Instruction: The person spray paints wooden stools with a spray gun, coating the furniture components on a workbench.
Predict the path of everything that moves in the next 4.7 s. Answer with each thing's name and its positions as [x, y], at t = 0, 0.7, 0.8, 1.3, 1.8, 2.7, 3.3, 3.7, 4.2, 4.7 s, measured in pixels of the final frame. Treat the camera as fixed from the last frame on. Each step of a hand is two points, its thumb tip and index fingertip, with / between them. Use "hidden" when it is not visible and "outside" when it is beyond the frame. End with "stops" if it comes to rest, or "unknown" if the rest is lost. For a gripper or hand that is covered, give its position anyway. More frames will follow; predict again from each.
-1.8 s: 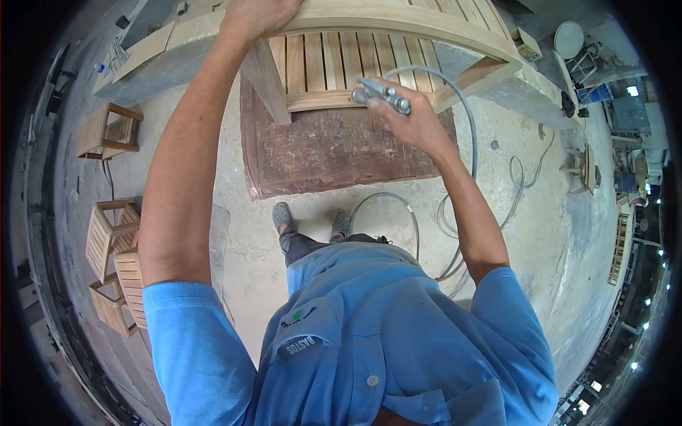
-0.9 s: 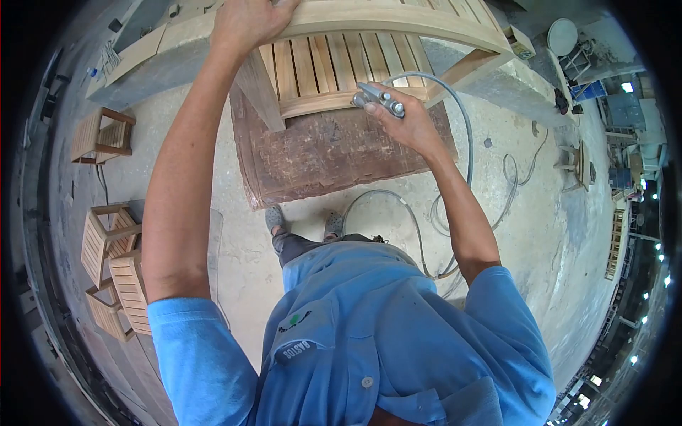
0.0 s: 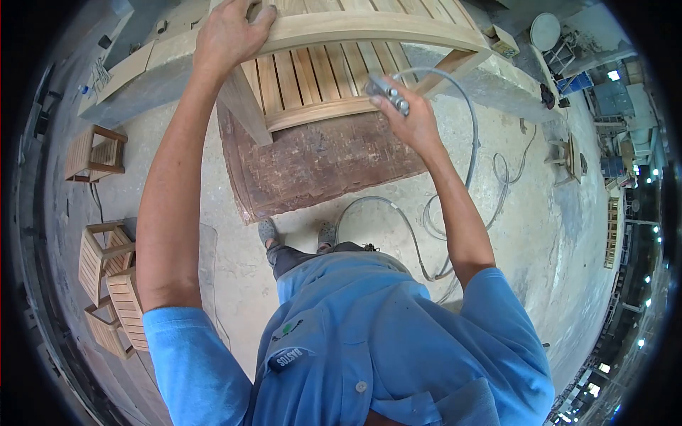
slatted wooden stool with shelf: [330, 53] [322, 59] [317, 55] [315, 53] [310, 48] [320, 49] [319, 40] [312, 43] [336, 42] [343, 40]
metal spray gun with hose: [387, 94] [396, 97] [389, 75] [404, 88] [394, 55] [388, 117] [411, 56] [418, 70] [427, 72] [404, 175]
left hand: [268, 8]/[255, 1] [265, 8]/[254, 7] [262, 9]/[252, 9] [257, 7]/[247, 10] [255, 8]/[244, 10] [261, 8]/[249, 1] [258, 9]/[245, 1] [259, 7]/[246, 2] [263, 6]/[252, 0] [199, 51]/[203, 50]
right hand: [371, 100]/[380, 79] [384, 104]/[393, 85] [375, 80]/[386, 63] [388, 93]/[400, 78] [379, 61]/[392, 46] [375, 126]/[385, 104] [395, 58]/[411, 48] [403, 70]/[417, 59] [415, 74]/[428, 62] [405, 178]/[396, 162]

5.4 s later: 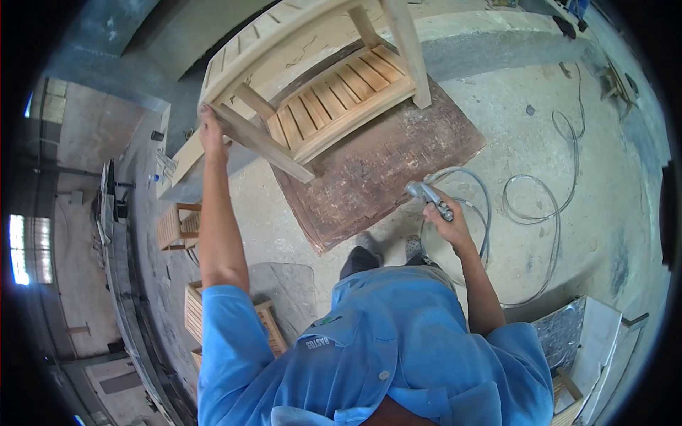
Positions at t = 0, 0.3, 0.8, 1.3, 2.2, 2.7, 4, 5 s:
slatted wooden stool with shelf: [314, 69] [307, 67] [291, 66] [297, 58] [296, 56] [303, 64] [328, 80] [350, 82]
metal spray gun with hose: [429, 198] [458, 161] [360, 160] [445, 122] [264, 80] [332, 67] [384, 177] [312, 222]
worn brown turntable board: [368, 154] [368, 154] [368, 154] [368, 154] [368, 154] [368, 154] [368, 154] [348, 154]
left hand: [205, 106]/[209, 115] [205, 66]/[199, 84] [201, 59]/[193, 79] [203, 59]/[196, 78] [247, 107]/[239, 111] [248, 115]/[243, 116] [273, 147]/[259, 144] [348, 254]/[348, 242]
right hand: [426, 205]/[425, 189] [454, 166]/[456, 152] [356, 174]/[357, 154] [442, 127]/[436, 127] [261, 88]/[265, 73] [326, 75]/[334, 59] [372, 189]/[387, 166] [305, 231]/[313, 213]

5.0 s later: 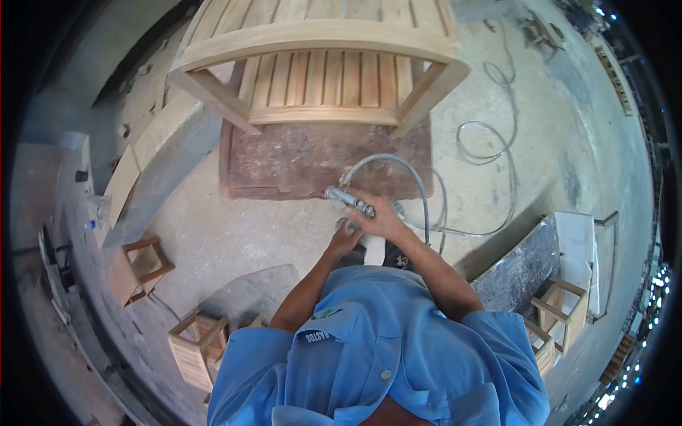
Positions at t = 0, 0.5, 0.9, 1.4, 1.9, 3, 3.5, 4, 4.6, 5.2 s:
slatted wooden stool with shelf: [322, 53] [322, 53] [322, 53] [322, 53] [322, 53] [319, 60] [296, 29] [237, 3] outside outside
metal spray gun with hose: [350, 200] [445, 231] [528, 279] [489, 270] [500, 282] [528, 280] [450, 242] [478, 128] [432, 86] [409, 76]
worn brown turntable board: [325, 128] [329, 121] [335, 115] stops
left hand: [361, 231]/[351, 220] [362, 218]/[348, 220] [347, 228]/[336, 229] [357, 286]/[347, 281] [357, 333]/[355, 332] [305, 113]/[279, 94] outside unknown
right hand: [346, 212]/[345, 191] [448, 246]/[442, 217] [531, 302]/[527, 262] [483, 280]/[490, 260] [490, 295]/[504, 271] [519, 296]/[529, 266] [444, 254]/[452, 228] [476, 139]/[476, 116] [428, 94]/[430, 79] [408, 81]/[403, 68]

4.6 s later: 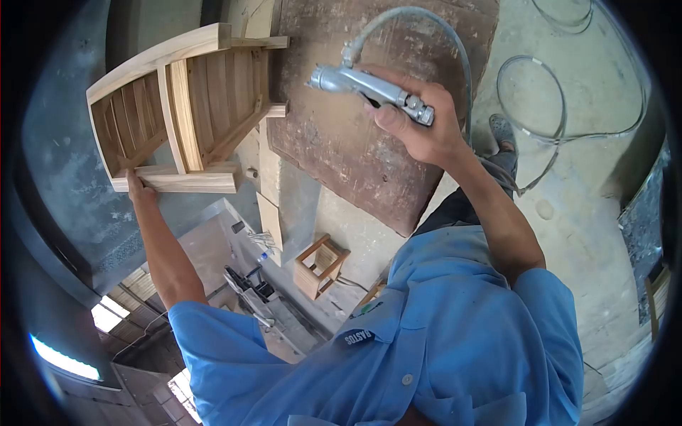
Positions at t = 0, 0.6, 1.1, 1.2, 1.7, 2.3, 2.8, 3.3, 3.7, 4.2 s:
metal spray gun with hose: [368, 89] [332, 103] [314, 111] [313, 132] [307, 120] [299, 72] [296, 69] [292, 100] [290, 41] [127, 187]
left hand: [129, 160]/[138, 166] [130, 160]/[137, 166] [130, 158]/[137, 168] [131, 156]/[138, 168] [130, 155]/[138, 164] [130, 156]/[137, 164] [142, 155]/[148, 163] [148, 160]/[149, 172] [163, 162]/[160, 174] [173, 167]/[174, 175]
right hand: [367, 120]/[357, 78] [330, 125]/[320, 93] [310, 133]/[303, 108] [309, 147]/[301, 120] [301, 132]/[298, 109] [288, 86]/[296, 71] [285, 82]/[294, 69] [284, 111]/[288, 100] [284, 51]/[291, 38] [143, 204]/[109, 167]

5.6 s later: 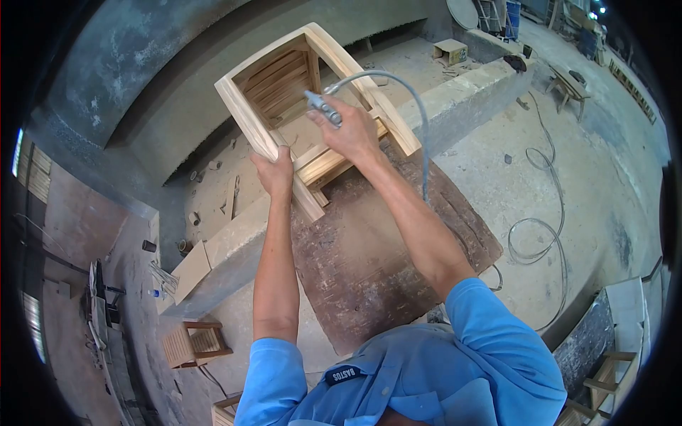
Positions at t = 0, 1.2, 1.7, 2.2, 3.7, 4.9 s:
slatted wooden stool with shelf: [311, 115] [344, 152] [379, 207] [375, 210] [367, 209] [367, 209]
metal spray gun with hose: [323, 108] [509, 233] [569, 330] [535, 371] [449, 409] [541, 364]
worn brown turntable board: [386, 243] [386, 243] [386, 243] [386, 243] [386, 244] [397, 253]
left hand: [283, 148]/[265, 151] [319, 204]/[306, 209] [378, 290]/[362, 283] [375, 301]/[359, 297] [393, 347]/[376, 342] [379, 361]/[364, 357]
right hand: [310, 116]/[322, 104] [515, 249]/[504, 208] [571, 344]/[568, 316] [536, 390]/[537, 357] [445, 417]/[442, 403] [536, 376]/[541, 351]

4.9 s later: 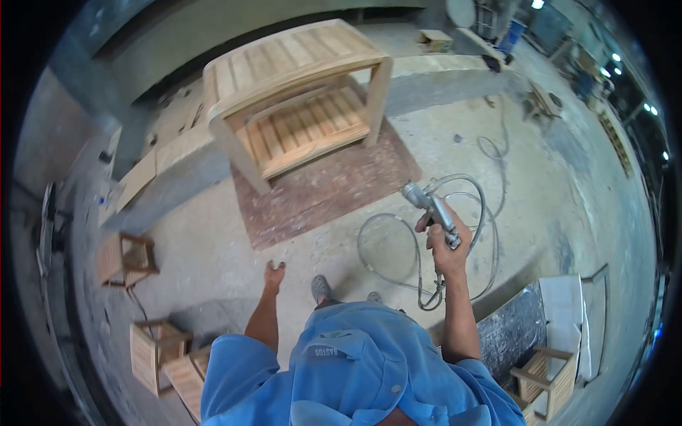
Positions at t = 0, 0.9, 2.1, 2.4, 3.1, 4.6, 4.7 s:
slatted wooden stool with shelf: [300, 101] [300, 101] [282, 82] [268, 76] stops
metal spray gun with hose: [432, 212] [345, 228] [396, 158] [362, 152] [381, 136] [301, 46] [310, 36]
left hand: [283, 263]/[271, 259] [273, 337]/[273, 341] [212, 62]/[202, 64] [204, 61]/[190, 67] [201, 60]/[186, 69] [229, 117]/[217, 119] [230, 116]/[218, 118]
right hand: [427, 224]/[431, 198] [342, 236]/[342, 219] [391, 158]/[397, 155] [357, 156]/[363, 150] [380, 136]/[382, 134] [293, 48]/[300, 42] [302, 40]/[312, 34]

